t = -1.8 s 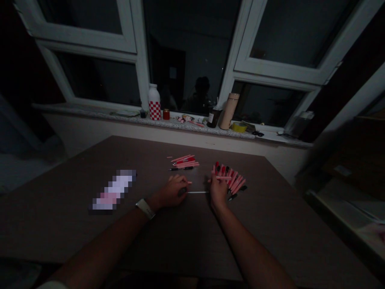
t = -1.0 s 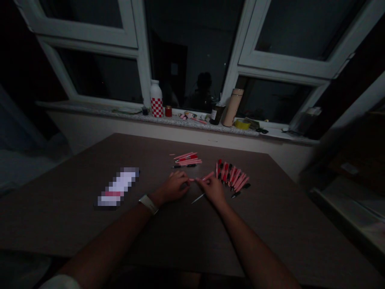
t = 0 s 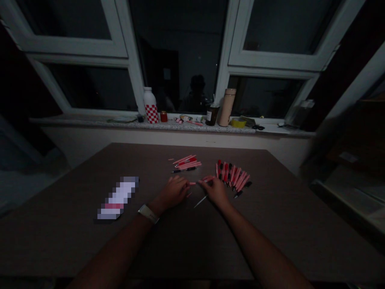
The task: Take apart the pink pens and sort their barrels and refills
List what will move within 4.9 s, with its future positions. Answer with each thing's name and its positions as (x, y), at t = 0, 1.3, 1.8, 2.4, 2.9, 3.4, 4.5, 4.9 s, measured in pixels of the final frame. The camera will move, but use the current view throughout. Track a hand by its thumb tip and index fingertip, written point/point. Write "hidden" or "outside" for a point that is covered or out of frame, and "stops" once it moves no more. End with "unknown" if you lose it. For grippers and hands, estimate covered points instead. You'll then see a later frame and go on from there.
left hand: (189, 188)/(189, 189) (189, 185)/(188, 186) (189, 185)/(188, 186) (186, 182)/(186, 183) (184, 180)/(183, 181) (186, 184)/(186, 185) (190, 205)/(188, 203) (187, 200)/(186, 202)
right hand: (200, 181)/(203, 182) (208, 182)/(209, 179) (205, 183)/(207, 181) (204, 184)/(206, 182) (204, 184)/(206, 181) (203, 183)/(208, 179) (208, 181)/(214, 175) (209, 199)/(207, 194)

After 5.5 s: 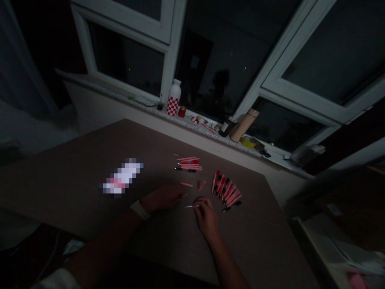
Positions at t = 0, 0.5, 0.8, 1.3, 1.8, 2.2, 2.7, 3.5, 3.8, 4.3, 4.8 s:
white pen refill: (194, 206) (191, 207) (191, 207) (191, 201) (186, 192) (186, 198) (187, 199) (186, 198) (186, 197) (187, 194) (187, 192)
left hand: (182, 199)/(182, 201) (186, 191)/(190, 190) (183, 188)/(190, 186) (170, 186)/(173, 187) (180, 174)/(178, 175) (183, 175)/(182, 177) (187, 180)/(185, 181) (187, 180)/(187, 178) (189, 182)/(188, 180) stops
right hand: (196, 207)/(193, 206) (196, 208)/(193, 208) (196, 208)/(194, 209) (194, 204)/(188, 200) (186, 193)/(183, 196) (187, 193)/(183, 192) (188, 194)/(186, 193) (185, 197)/(182, 196) (186, 195)/(183, 195) (188, 194)/(184, 193) (188, 194)/(186, 192)

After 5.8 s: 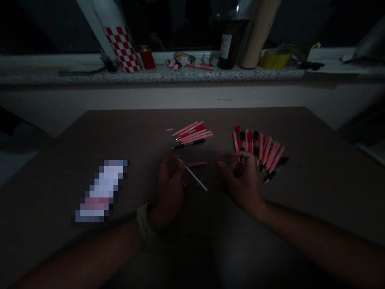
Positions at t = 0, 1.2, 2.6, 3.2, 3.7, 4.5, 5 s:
white pen refill: (193, 175) (200, 173) (195, 175) (198, 179) (202, 175) hidden hidden
pink pen upper barrel with clip: (235, 155) (228, 160) (226, 160) (222, 162) (222, 163) (222, 191) (220, 197)
left hand: (186, 162)/(179, 157) (190, 162)/(182, 158) (190, 160)/(184, 155) (205, 171)/(205, 168) (206, 172)/(207, 171) (211, 179)/(211, 175) (212, 181)/(209, 175)
right hand: (222, 163)/(234, 157) (220, 157)/(226, 157) (223, 156)/(231, 156) (221, 160)/(227, 158) (221, 160)/(227, 155) (215, 167)/(212, 174) (209, 173)/(215, 184)

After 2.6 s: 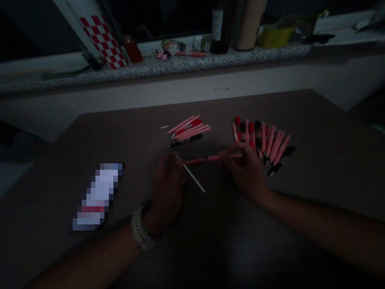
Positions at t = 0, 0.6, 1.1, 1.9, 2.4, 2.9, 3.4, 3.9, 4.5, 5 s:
white pen refill: (191, 175) (195, 179) (198, 174) hidden hidden (197, 180) (188, 176) (183, 175) (182, 174) (188, 177)
pink pen upper barrel with clip: (224, 157) (220, 158) (220, 159) (222, 191) (221, 197) (224, 185) (222, 185) (221, 191) (220, 188) (219, 191)
small pink pen plunger: (200, 178) (200, 178) hidden hidden hidden hidden (198, 177) (201, 173) stops
left hand: (184, 160)/(178, 154) (202, 170)/(202, 167) (203, 171)/(204, 169) (208, 178)/(209, 174) (210, 180)/(207, 174) (207, 187)/(202, 175) (196, 178)/(195, 176) (195, 174)/(197, 172) (195, 173)/(196, 168) (197, 178)/(198, 171)
right hand: (220, 153)/(229, 151) (218, 157)/(225, 154) (218, 158)/(225, 150) (212, 165)/(210, 173) (206, 172)/(214, 183) (217, 154)/(219, 170) (216, 156)/(215, 169) (210, 165)/(207, 175) (211, 163)/(205, 169) (210, 167)/(204, 171)

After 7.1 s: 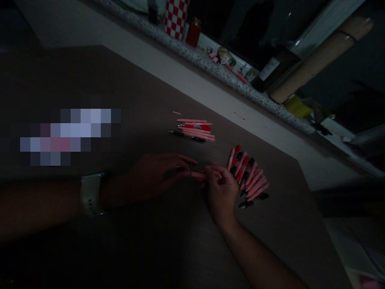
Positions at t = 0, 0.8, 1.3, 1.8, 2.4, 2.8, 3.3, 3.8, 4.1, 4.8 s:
white pen refill: (179, 168) (173, 160) (177, 154) (179, 157) (183, 156) (174, 160) (181, 164) (182, 170) stops
pink pen upper barrel with clip: (202, 176) (197, 177) (215, 170) (216, 174) (215, 173) (216, 162) (202, 176) (205, 172) (211, 168) (211, 168)
left hand: (189, 175)/(192, 172) (187, 174)/(189, 165) (171, 147)/(179, 153) (177, 144)/(178, 157) (179, 146)/(181, 156) (176, 142)/(177, 157) (193, 171)/(196, 167) (189, 182)/(190, 178) (190, 174)/(197, 171) (190, 175)/(198, 172)
right hand: (207, 166)/(207, 169) (196, 175)/(191, 177) (214, 169)/(206, 174) (223, 164)/(210, 167) (231, 163)/(217, 166) (213, 165)/(208, 156) (191, 176)/(193, 172) (206, 171)/(213, 164) (222, 164)/(222, 164) (221, 163)/(220, 165)

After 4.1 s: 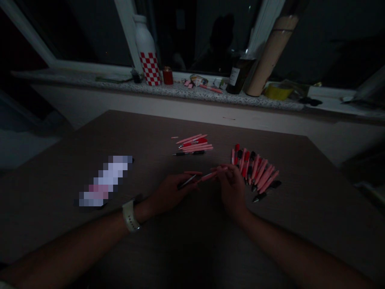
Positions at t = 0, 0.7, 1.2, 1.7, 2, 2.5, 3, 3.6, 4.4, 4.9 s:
left hand: (197, 184)/(203, 180) (197, 186)/(203, 181) (197, 186)/(203, 183) (196, 184)/(200, 186) (197, 185)/(198, 189) (197, 187)/(199, 189) (198, 189)/(200, 189) (197, 186)/(200, 193) (197, 187)/(202, 189) (196, 183)/(199, 190)
right hand: (219, 168)/(221, 168) (218, 167)/(220, 169) (217, 167)/(217, 167) (217, 167)/(217, 167) (217, 167)/(218, 168) (215, 168)/(217, 167) (215, 172)/(217, 163) (219, 172)/(223, 165) (218, 171)/(223, 166) (213, 174)/(218, 171)

